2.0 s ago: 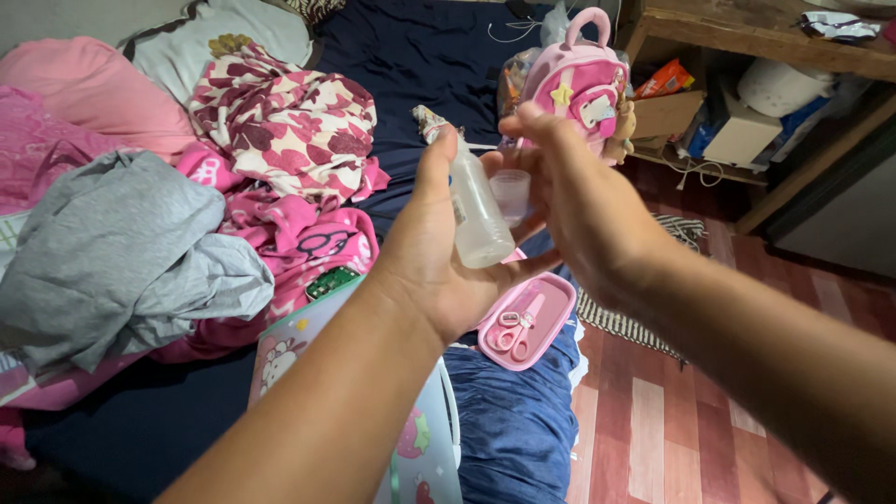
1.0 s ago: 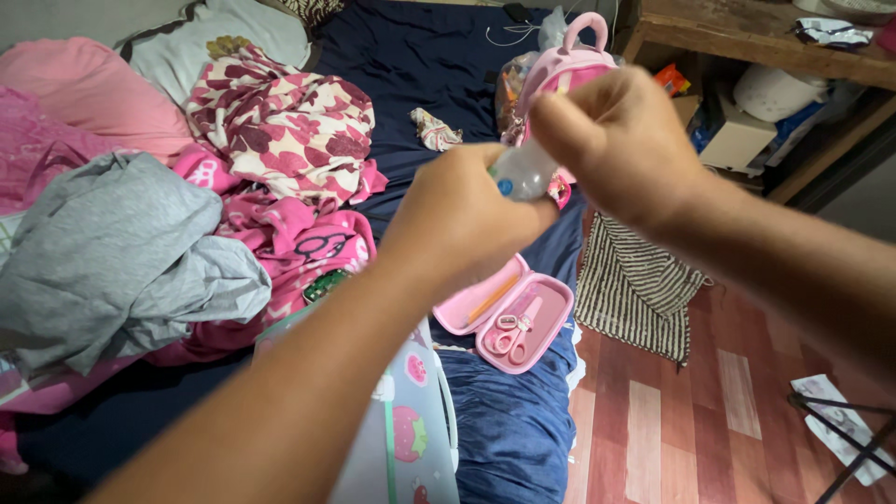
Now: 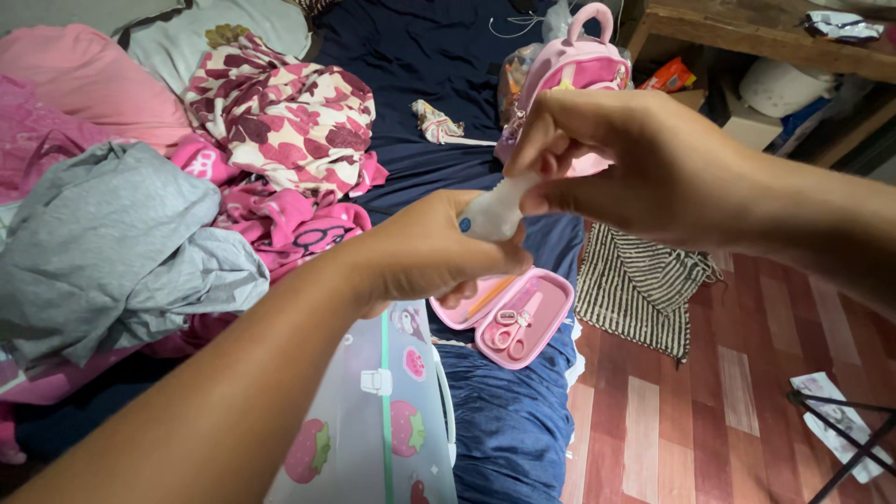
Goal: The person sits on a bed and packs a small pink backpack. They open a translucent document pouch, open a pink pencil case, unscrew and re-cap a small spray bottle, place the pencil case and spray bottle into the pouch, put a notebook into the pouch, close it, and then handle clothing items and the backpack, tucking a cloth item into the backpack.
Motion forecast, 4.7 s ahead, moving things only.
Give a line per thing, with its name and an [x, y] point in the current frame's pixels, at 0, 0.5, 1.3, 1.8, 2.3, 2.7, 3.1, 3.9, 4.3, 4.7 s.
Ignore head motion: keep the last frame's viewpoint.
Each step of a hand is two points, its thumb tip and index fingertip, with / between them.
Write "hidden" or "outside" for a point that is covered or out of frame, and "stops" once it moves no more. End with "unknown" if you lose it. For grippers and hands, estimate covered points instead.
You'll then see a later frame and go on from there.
small translucent spray bottle: [491, 214] [478, 202] [490, 207] [477, 210] [470, 154] [476, 147] [484, 147] [507, 163] [508, 170] [500, 157]
small white bottle cap: [521, 188] [510, 173] [524, 175] [561, 124] [620, 100] [624, 112] [620, 122] [569, 166] [558, 171] [561, 153]
left hand: [522, 264]/[508, 255] [505, 234]/[496, 193] [505, 235]/[492, 214] [510, 233]/[488, 195] [523, 172]/[508, 182] [539, 167]/[518, 171] [553, 170]/[531, 168] [570, 195]/[547, 147] [567, 199]/[541, 155] [563, 182]/[551, 139]
right hand: [526, 205]/[524, 176] [521, 193]/[492, 156] [514, 199]/[486, 159] [574, 143]/[562, 113] [660, 106]/[634, 70] [662, 120]/[598, 104] [650, 134]/[621, 101] [599, 170]/[574, 159] [585, 169]/[575, 171] [593, 158]/[577, 138]

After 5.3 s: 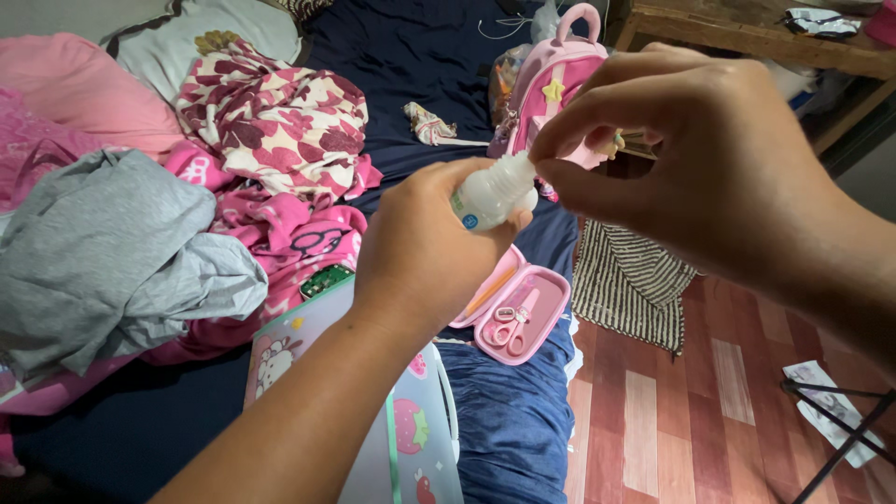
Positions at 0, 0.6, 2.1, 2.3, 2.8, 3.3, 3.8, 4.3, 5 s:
small translucent spray bottle: [493, 193] [494, 213] [495, 242] [496, 246] [495, 251] [497, 246] [496, 251] [475, 228] [632, 269]
small white bottle cap: hidden hidden hidden hidden hidden hidden [537, 225] [516, 251] hidden
clear plastic overcap: hidden [525, 221] [518, 259] [518, 263] [518, 270] [519, 264] [524, 268] [586, 279] [673, 294]
left hand: [526, 216]/[502, 173] [523, 240]/[505, 197] [518, 268]/[505, 235] [514, 275]/[503, 241] [507, 282]/[503, 255] [513, 274]/[505, 247] [523, 285]/[509, 256] [507, 256]/[494, 240] [671, 309]/[665, 291]
right hand: [557, 177]/[547, 155] [548, 196]/[542, 176] [542, 253]/[534, 217] [552, 253]/[546, 226] [543, 256]/[547, 239] [540, 256]/[545, 229] [543, 243]/[526, 227] [555, 245]/[509, 231] [615, 470]/[594, 465]

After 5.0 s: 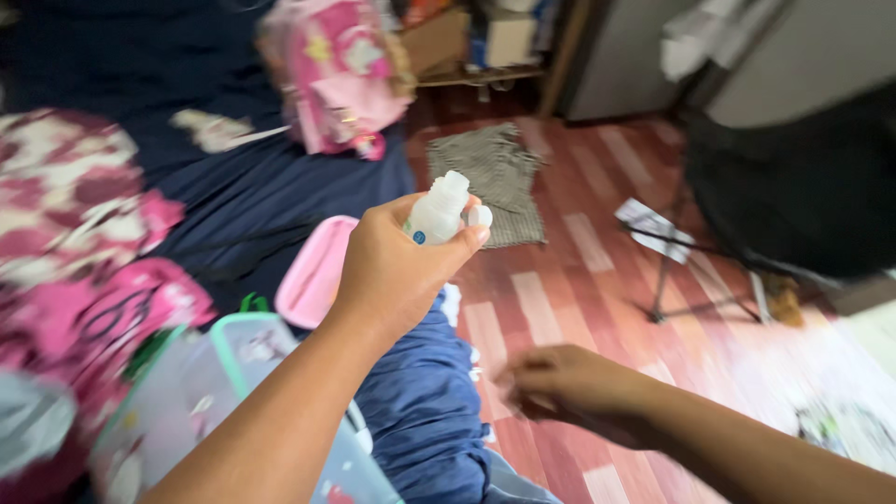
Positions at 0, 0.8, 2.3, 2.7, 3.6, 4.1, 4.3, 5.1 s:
small translucent spray bottle: [437, 210] [411, 176] [298, 198] [299, 206] [299, 236] [272, 182] [276, 192] [304, 181]
small white bottle cap: hidden hidden [302, 157] [335, 176] [307, 161] [292, 152] [293, 164] hidden
clear plastic overcap: [480, 217] [459, 177] hidden hidden hidden hidden hidden hidden
left hand: [482, 233]/[474, 217] [463, 191]/[452, 174] [332, 219]/[308, 187] [320, 223]/[301, 182] [307, 258]/[300, 216] [274, 223]/[259, 177] [302, 224]/[275, 185] [210, 157]/[218, 156]
right hand: [512, 386]/[498, 389] [501, 190]/[490, 207] [321, 177]/[288, 148] [325, 168]/[370, 194] [303, 212]/[362, 229] [255, 209]/[277, 206] [263, 237]/[284, 219] [289, 227]/[281, 163]

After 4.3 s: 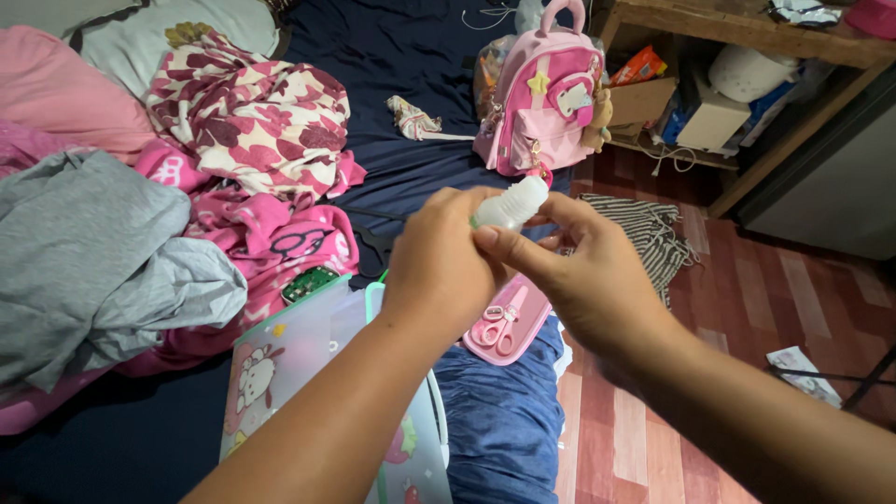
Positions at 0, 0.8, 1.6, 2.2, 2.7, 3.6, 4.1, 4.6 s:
small translucent spray bottle: [507, 207] [537, 208] [560, 182] [512, 226] [511, 194] [500, 292] [579, 354] [598, 347]
clear plastic overcap: hidden hidden hidden [456, 144] [443, 107] [557, 251] [613, 323] [617, 294]
left hand: [511, 240]/[503, 200] [482, 164]/[475, 163] [521, 125]/[426, 130] [483, 127]/[509, 160] [499, 62]/[499, 116] [522, 143]/[538, 168] [420, 332]/[419, 339] [423, 311]/[426, 318]
right hand: [494, 241]/[499, 230] [513, 241]/[522, 186] [533, 198]/[550, 161] [516, 186]/[482, 231] [473, 215]/[511, 187] [475, 288]/[479, 225] [577, 363]/[580, 333] [582, 297]/[587, 299]

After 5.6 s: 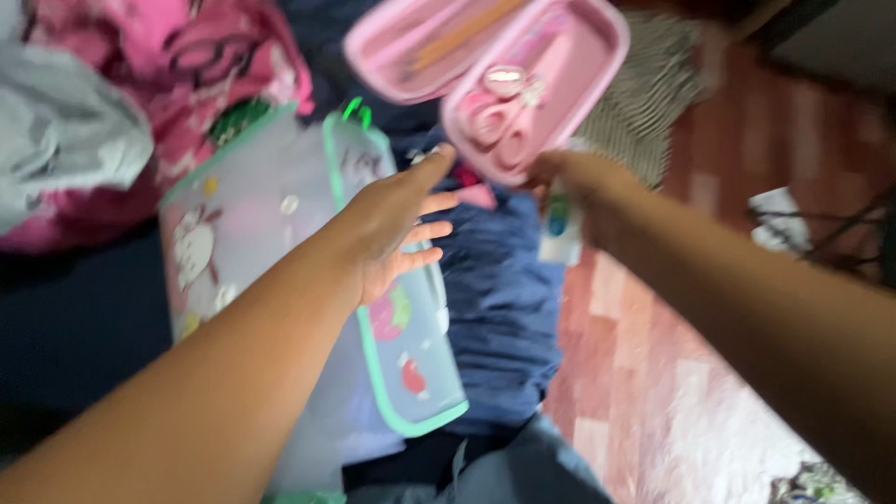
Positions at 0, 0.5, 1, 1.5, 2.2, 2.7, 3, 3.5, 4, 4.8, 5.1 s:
small translucent spray bottle: [561, 217] [653, 261] outside outside outside hidden hidden hidden hidden hidden hidden
pink pencil case: [490, 70] outside outside outside hidden hidden [721, 31] hidden hidden hidden hidden
clear plastic overcap: [684, 154] [687, 131] outside outside outside hidden hidden hidden hidden hidden hidden
left hand: [445, 152]/[441, 174] outside/[323, 6] outside outside outside [807, 60]/[684, 140] outside/[527, 16] outside [439, 46]/[437, 71] [622, 369]/[580, 326] outside/[544, 409]
right hand: [532, 169]/[534, 176] [606, 138]/[595, 156] outside outside outside [791, 22]/[638, 84] outside/[739, 1] [600, 154]/[558, 181] [734, 225]/[730, 220] [708, 122]/[683, 105] [703, 123]/[659, 108]

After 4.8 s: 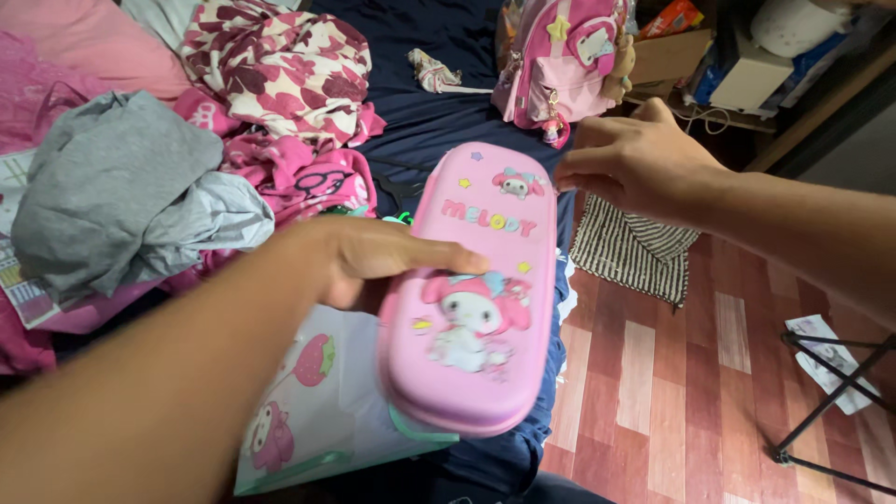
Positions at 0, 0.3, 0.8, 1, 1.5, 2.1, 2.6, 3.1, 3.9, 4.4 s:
pink pencil case: [473, 284] [448, 325] [484, 270] [469, 255] [481, 259] [370, 216] [279, 330] [292, 330] hidden hidden
translucent document pouch: [329, 385] [329, 385] [329, 385] [329, 385] [329, 385] [248, 335] [231, 314] [232, 313] [329, 326] [345, 307]
left hand: [486, 268]/[499, 290] [457, 306]/[470, 323] [495, 262]/[490, 271] [470, 241]/[472, 258] [309, 354]/[287, 352] [254, 355]/[223, 324] [238, 349]/[210, 312] [248, 331]/[223, 297] [373, 295]/[381, 289] [398, 284]/[411, 281]
right hand: [572, 192]/[560, 185] [565, 190]/[540, 184] [550, 186]/[529, 211] [513, 260]/[493, 279] [507, 252]/[493, 270] [337, 237]/[377, 248] [259, 357]/[323, 358] [265, 396]/[293, 396] [446, 332]/[442, 339] [506, 245]/[504, 249]

